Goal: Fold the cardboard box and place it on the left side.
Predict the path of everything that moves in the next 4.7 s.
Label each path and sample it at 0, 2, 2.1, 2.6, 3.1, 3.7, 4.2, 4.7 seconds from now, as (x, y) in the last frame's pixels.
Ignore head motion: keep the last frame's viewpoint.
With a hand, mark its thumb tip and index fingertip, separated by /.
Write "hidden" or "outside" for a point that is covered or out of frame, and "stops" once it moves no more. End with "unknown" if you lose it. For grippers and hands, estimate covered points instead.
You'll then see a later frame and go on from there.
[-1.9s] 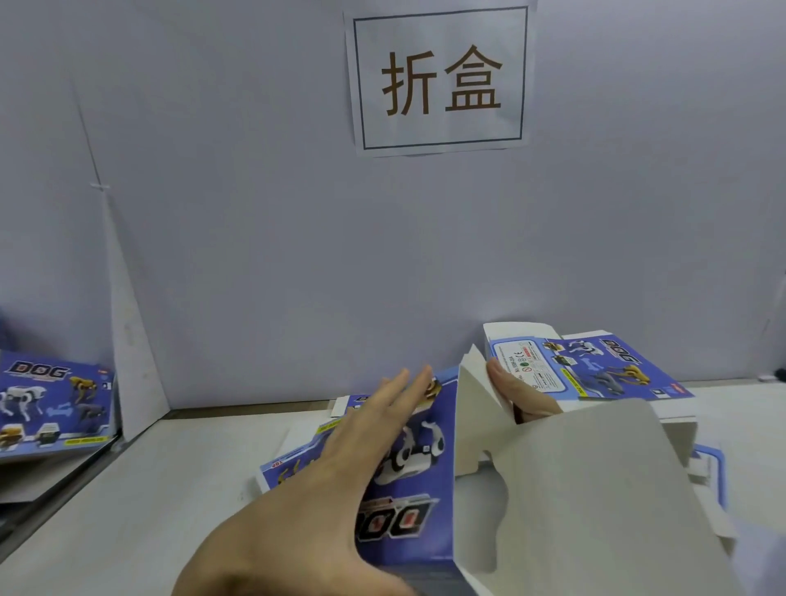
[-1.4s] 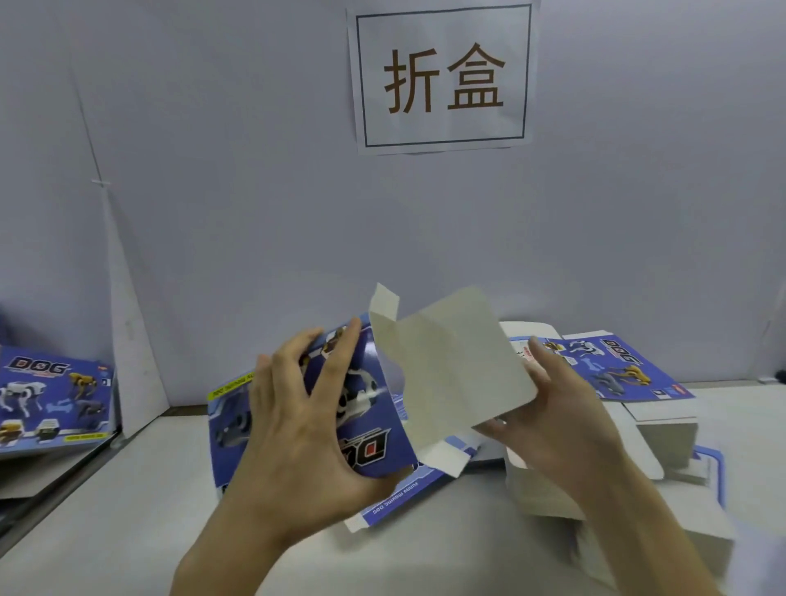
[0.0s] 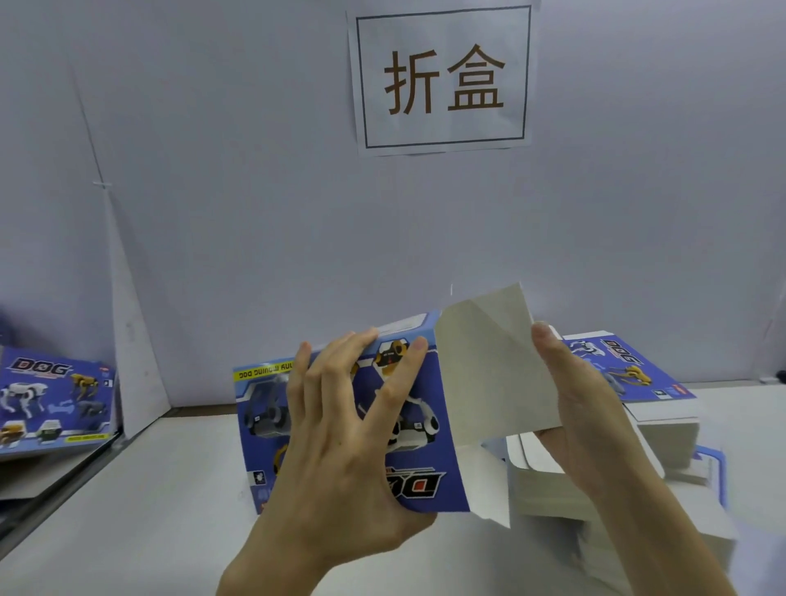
blue DOG toy box: (356, 424) outside stops
blue DOG toy box: (387, 468) (387, 468) (369, 449) (367, 445) (370, 334) (414, 349) (412, 354) (420, 351)
left hand: (454, 488)/(413, 337) (246, 377)/(245, 364) (320, 450)/(318, 418) (376, 496)/(363, 474) (286, 374)/(295, 348) (357, 382)/(324, 330) (350, 376)/(317, 324) (398, 387)/(358, 321)
right hand: (531, 329)/(515, 339) (347, 487)/(348, 452) (351, 490)/(359, 435) (404, 481)/(385, 449) (439, 364)/(452, 328) (462, 359)/(470, 342) (476, 345)/(456, 347) (422, 371)/(413, 382)

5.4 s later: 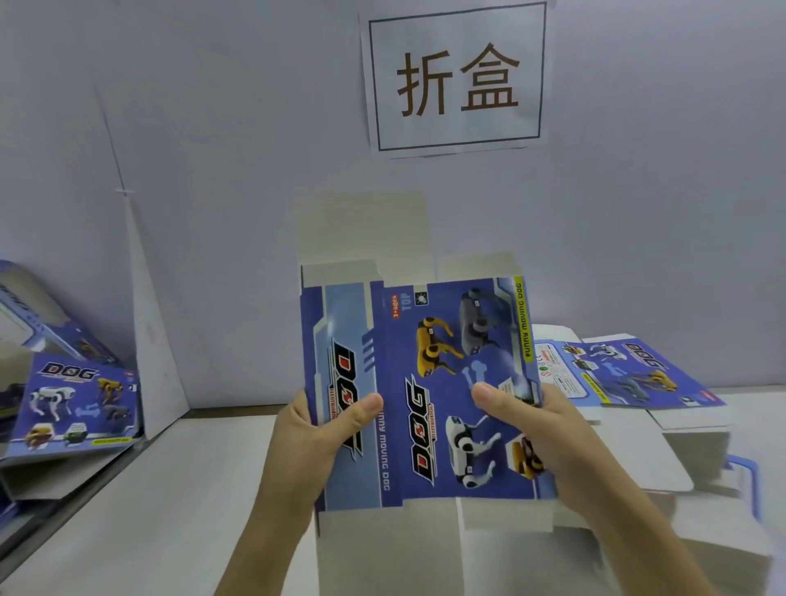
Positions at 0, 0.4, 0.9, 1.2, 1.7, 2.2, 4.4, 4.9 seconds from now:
blue DOG toy box: (420, 393) (430, 392) (432, 400) (424, 420) (438, 441) (435, 449) hidden hidden
left hand: (368, 404)/(352, 387) (368, 403)/(354, 385) (370, 395)/(360, 359) (398, 419)/(382, 366) (361, 372)/(424, 372) (376, 380)/(431, 383) unknown
right hand: (466, 392)/(462, 409) (498, 385)/(481, 378) (468, 393)/(455, 397) (452, 423)/(442, 358) (530, 361)/(467, 352) (498, 374)/(456, 378) unknown

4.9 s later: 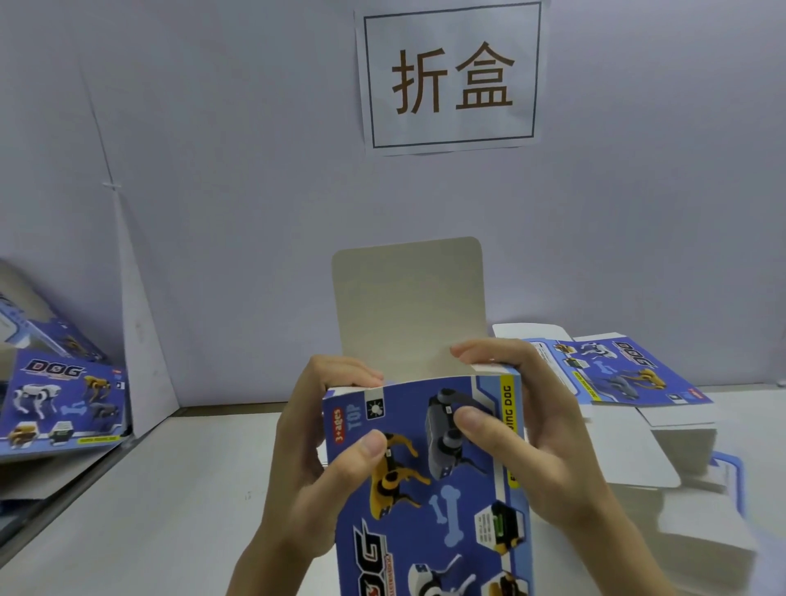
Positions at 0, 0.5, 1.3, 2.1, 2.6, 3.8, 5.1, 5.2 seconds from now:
blue DOG toy box: hidden (428, 480) (414, 416) (419, 406) (413, 419) (385, 433) stops

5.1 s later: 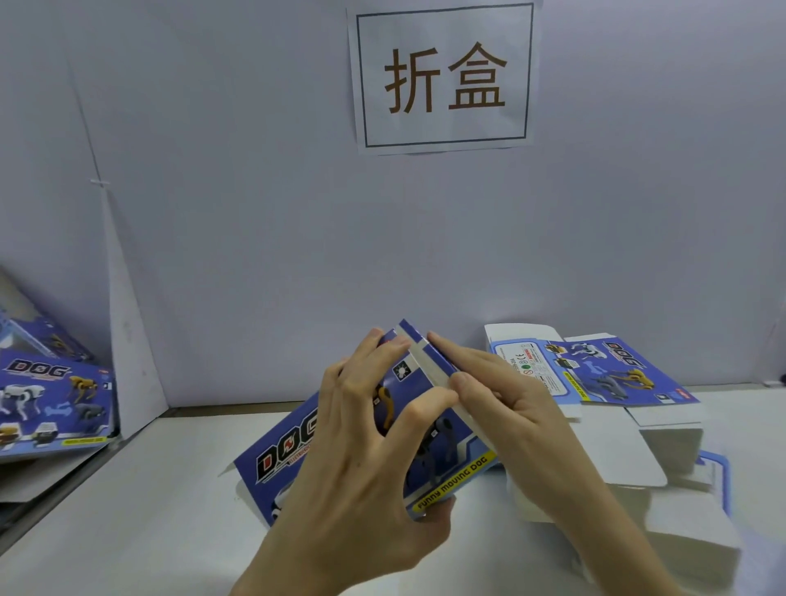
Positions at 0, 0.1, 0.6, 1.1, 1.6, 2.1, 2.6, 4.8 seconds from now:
blue DOG toy box: (368, 436) (369, 436) (416, 467) (401, 473) (421, 475) (405, 482) (418, 476) hidden
left hand: (458, 499)/(452, 387) (458, 498)/(450, 385) (422, 411)/(340, 297) (369, 396)/(348, 359) (402, 414)/(374, 344) (364, 406)/(359, 359) (385, 410)/(376, 369) unknown
right hand: (447, 370)/(425, 334) (447, 368)/(420, 335) (480, 367)/(466, 318) (465, 368)/(448, 329) (494, 362)/(468, 348) (475, 373)/(450, 341) (488, 351)/(469, 354) unknown

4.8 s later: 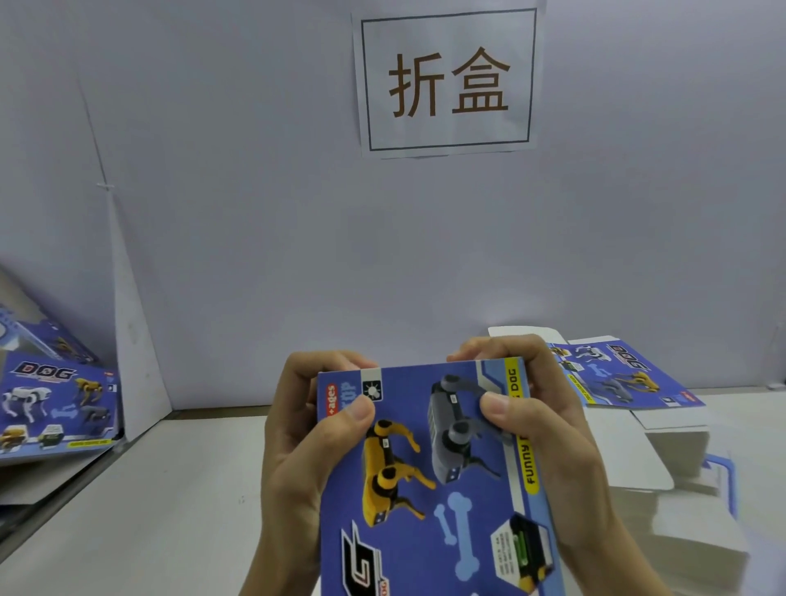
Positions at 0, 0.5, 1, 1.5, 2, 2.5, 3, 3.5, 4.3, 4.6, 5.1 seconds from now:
blue DOG toy box: hidden (401, 454) (420, 368) (404, 351) (432, 398) (438, 386) (433, 398) (396, 373) (334, 331) (349, 346) (359, 350)

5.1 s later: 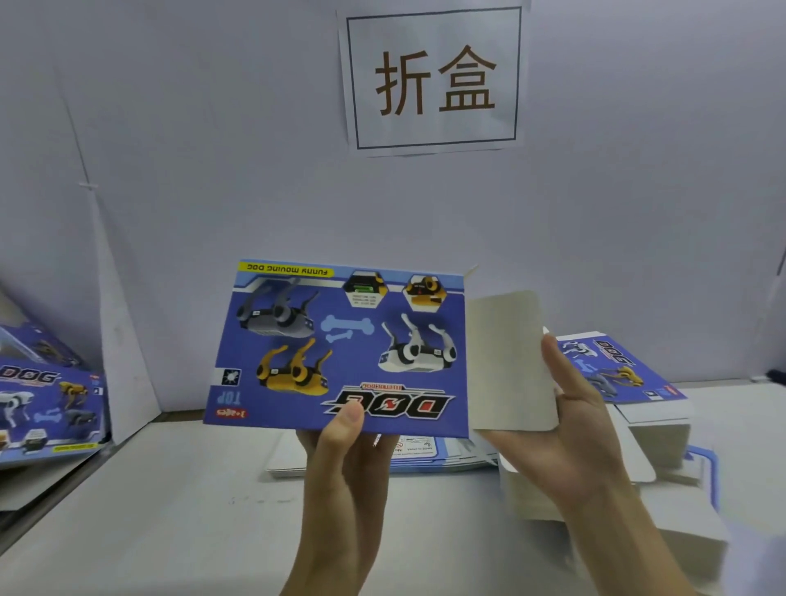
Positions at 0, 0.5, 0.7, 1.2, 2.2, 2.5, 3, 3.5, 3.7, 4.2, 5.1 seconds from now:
blue DOG toy box: (346, 349) (344, 345) (350, 335) (326, 314) (21, 293) stops
flat blue DOG toy box: (415, 446) (415, 446) (415, 446) (415, 446) (362, 423) (380, 426) (382, 421) (357, 475) (351, 517) (343, 534) (390, 364)
thin stack of flat boxes: (415, 468) (415, 468) (415, 468) (415, 468) (415, 468) (340, 468) (369, 457) (351, 525) (327, 595) outside outside
left hand: (382, 418)/(346, 360) (368, 422)/(352, 358) (363, 405)/(357, 346) (394, 418)/(372, 354) (111, 270)/(99, 276) (326, 461)/(328, 421) (336, 452)/(353, 423) (311, 529)/(331, 479) (310, 594)/(335, 508) outside/(363, 545) (312, 363)/(290, 310)
right hand: (539, 332)/(485, 327) (522, 338)/(496, 333) (517, 341)/(497, 331) (486, 358)/(463, 338) (341, 461)/(333, 424) (376, 467)/(373, 428) (419, 499)/(414, 464) (382, 504)/(369, 471) (362, 567)/(358, 530) outside/(351, 556) (439, 347)/(462, 310)

